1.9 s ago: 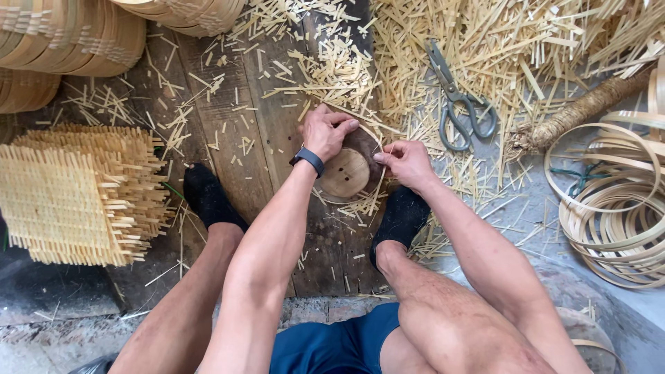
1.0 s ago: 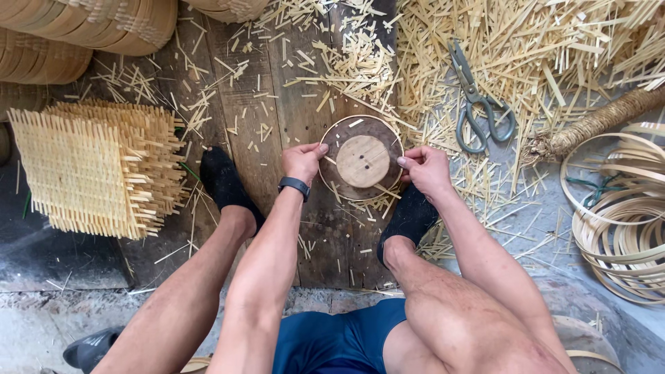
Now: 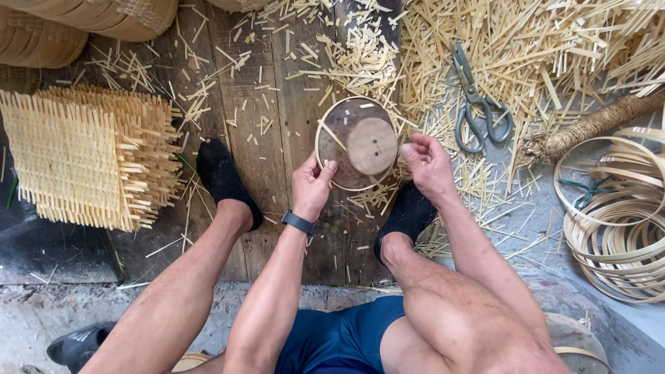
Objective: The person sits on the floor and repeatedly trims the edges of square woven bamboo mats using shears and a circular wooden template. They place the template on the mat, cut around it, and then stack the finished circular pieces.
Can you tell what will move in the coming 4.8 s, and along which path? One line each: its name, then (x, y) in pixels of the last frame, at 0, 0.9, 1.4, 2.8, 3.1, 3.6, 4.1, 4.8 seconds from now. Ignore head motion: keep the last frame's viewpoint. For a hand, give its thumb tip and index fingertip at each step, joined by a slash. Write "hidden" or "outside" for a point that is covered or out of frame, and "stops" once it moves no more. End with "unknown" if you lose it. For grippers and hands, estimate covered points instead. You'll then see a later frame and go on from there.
round wooden template with knob: (361, 144) (436, 158) (399, 173) (365, 135) (358, 135) (358, 135) (359, 135) (367, 148)
round woven bamboo tray: (353, 143) (328, 134) (314, 103) outside stops
woven bamboo mat: (66, 161) (66, 161) (66, 161) (66, 161) (66, 161) (57, 169) (67, 166) (272, 129)
left hand: (331, 161)/(331, 149) (287, 107)/(293, 115) (332, 147)/(337, 134) (194, 64)/(134, 15) (171, 171)/(94, 137) (141, 176)/(91, 149) (126, 164)/(91, 151) (294, 176)/(306, 158)
right hand: (399, 150)/(410, 138) (466, 176)/(440, 148) (410, 183)/(410, 165) (389, 161)/(380, 168) (382, 170)/(379, 180) (381, 171)/(377, 179) (384, 171)/(378, 179) (419, 152)/(398, 149)

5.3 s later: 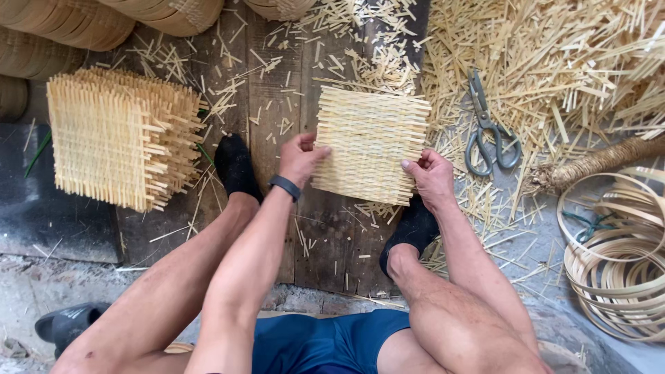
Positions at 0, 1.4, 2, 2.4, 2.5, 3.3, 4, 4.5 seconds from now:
thin bamboo hoop: (613, 218) (589, 183) (427, 264) (410, 279) (406, 270) (383, 193) (377, 175) (375, 147)
left hand: (328, 150)/(310, 136) (389, 143)/(392, 148) (389, 188)/(398, 195) (365, 145)/(367, 206) (358, 144)/(368, 200) (332, 131)/(338, 140) (322, 115)/(327, 140) (335, 143)/(329, 132)
right hand: (404, 163)/(408, 155) (643, 228)/(650, 223) (405, 211)/(420, 196) (386, 217)/(380, 213) (376, 207)/(371, 204) (451, 143)/(464, 187) (461, 133)/(443, 165) (418, 149)/(425, 139)

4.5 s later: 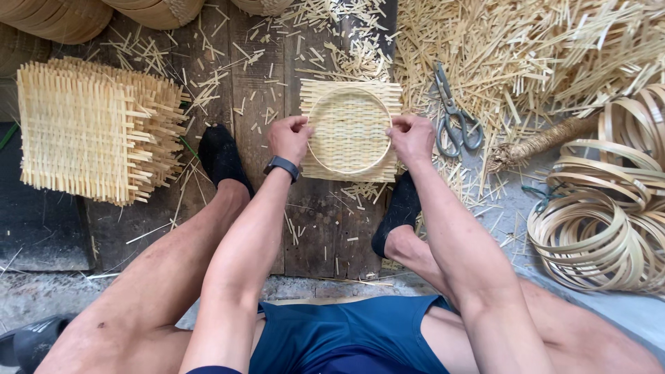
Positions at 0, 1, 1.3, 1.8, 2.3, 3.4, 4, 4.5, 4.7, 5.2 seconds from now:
woven bamboo mat: (350, 131) (350, 131) (350, 131) (350, 131) (361, 122) (350, 120) (388, 126) (394, 127) (401, 130) (402, 137)
metal shears: (451, 111) (451, 111) (451, 111) (451, 111) (451, 111) (451, 111) (452, 114) (435, 143) (440, 153) (404, 130)
left hand: (310, 130)/(304, 119) (308, 134)/(301, 124) (308, 133)/(301, 126) (309, 136)/(303, 128) (346, 88)/(346, 83) (341, 78)/(338, 87) (332, 167)/(341, 161) (370, 147)/(349, 100) (367, 151)/(364, 98) (382, 143)/(350, 99)
right hand: (388, 130)/(394, 121) (391, 129)/(392, 123) (388, 130)/(391, 124) (386, 127)/(390, 121) (340, 171)/(341, 179) (388, 69)/(380, 76) (454, 147)/(461, 139) (433, 168)/(434, 162) (428, 171)/(443, 173) (407, 148)/(429, 136)

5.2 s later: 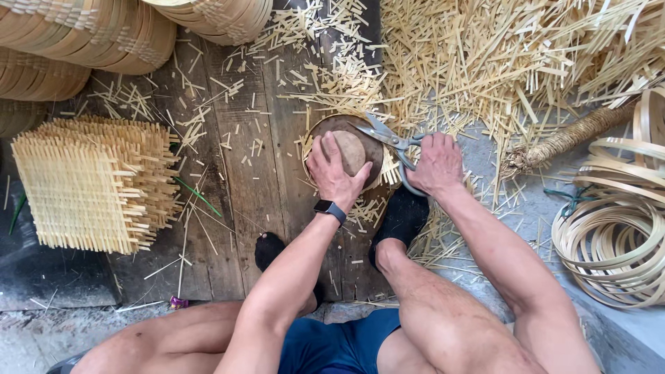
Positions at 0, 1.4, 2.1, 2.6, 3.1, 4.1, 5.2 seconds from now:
woven bamboo mat: (388, 164) (315, 149) (296, 175) (295, 159) hidden hidden hidden
left hand: (371, 167)/(328, 130) (364, 185)/(352, 131) (366, 182)/(340, 131) (367, 183)/(345, 132) (362, 193)/(365, 141) (352, 198)/(371, 151) (335, 198)/(372, 166)
right hand: (406, 164)/(432, 149) (419, 151)/(433, 138) (427, 146)/(438, 140) (427, 146)/(434, 145) (411, 162)/(435, 144) (417, 146)/(432, 140) (431, 146)/(440, 146)

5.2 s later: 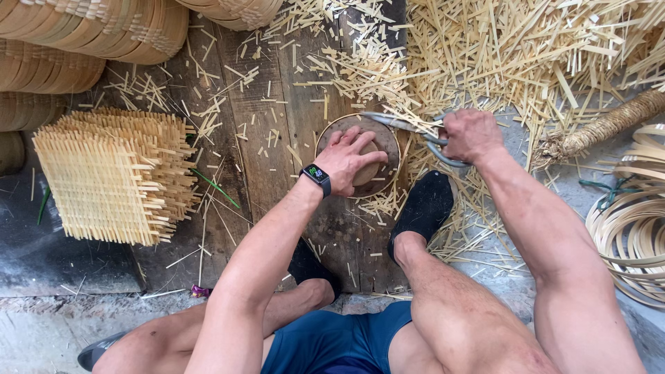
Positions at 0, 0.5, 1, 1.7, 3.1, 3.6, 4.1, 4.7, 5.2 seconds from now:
round wooden template with knob: (359, 155) (358, 159) (366, 159) (366, 159) (361, 145) (361, 155) (380, 139) (490, 141) (487, 148)
woven bamboo mat: hidden hidden hidden hidden hidden hidden (370, 121) (330, 137) (329, 53)
thin bamboo hoop: (359, 156) (358, 158) (364, 158) (367, 158) (361, 145) (356, 151) (371, 126) (329, 139) (329, 53)
metal shears: (422, 129) (419, 128) (488, 94) stops
left hand: (347, 189)/(385, 156) (340, 194)/(383, 170) (363, 133)/(343, 105) (371, 122)/(362, 113) (339, 172)/(342, 167) (335, 161)/(330, 140) (345, 141)/(349, 125) (355, 149)/(332, 125) (318, 115)/(336, 101)
right hand: (447, 133)/(457, 133) (436, 134)/(448, 128) (469, 129)/(494, 109) (398, 143)/(405, 146) (394, 165)/(393, 168) (387, 171)/(423, 122) (377, 160)/(404, 116) (464, 151)/(510, 119) (468, 148)/(511, 120)

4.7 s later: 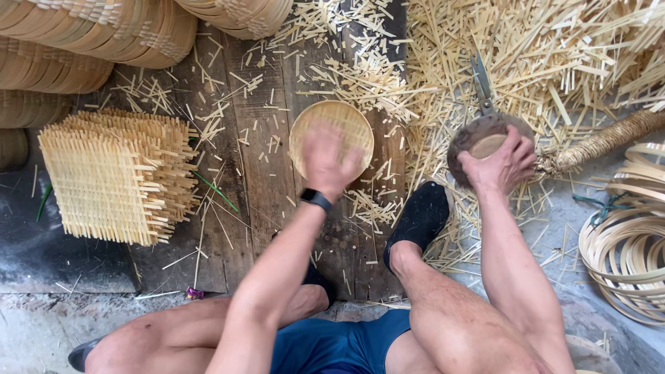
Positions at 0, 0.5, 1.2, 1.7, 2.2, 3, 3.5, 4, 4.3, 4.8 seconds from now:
round wooden template with knob: (489, 151) (487, 157) (486, 151) (485, 153) (376, 147) (355, 149) (358, 144) hidden hidden hidden
woven bamboo mat: (332, 139) (335, 57) outside outside outside outside hidden hidden hidden hidden
thin bamboo hoop: (331, 141) (335, 57) outside outside outside outside hidden hidden hidden hidden
woven bamboo mat: (96, 186) (96, 186) (96, 186) (96, 186) (96, 186) (84, 201) (68, 192) (362, 163) (354, 157) (350, 155)
left hand: (356, 152)/(335, 127) (322, 117)/(339, 104) outside outside (339, 133)/(336, 122) (155, 203)/(114, 188) (110, 187)/(115, 194) (360, 223)/(363, 211) (320, 162)/(299, 152) (314, 162)/(305, 154)
right hand: (464, 159)/(511, 130) (468, 156)/(511, 131) (464, 154)/(510, 127) (464, 156)/(509, 129) (431, 131)/(399, 130) (397, 168)/(394, 174) (400, 165)/(397, 170) (389, 163)/(391, 149) (382, 156)/(392, 150) (387, 159)/(394, 153)

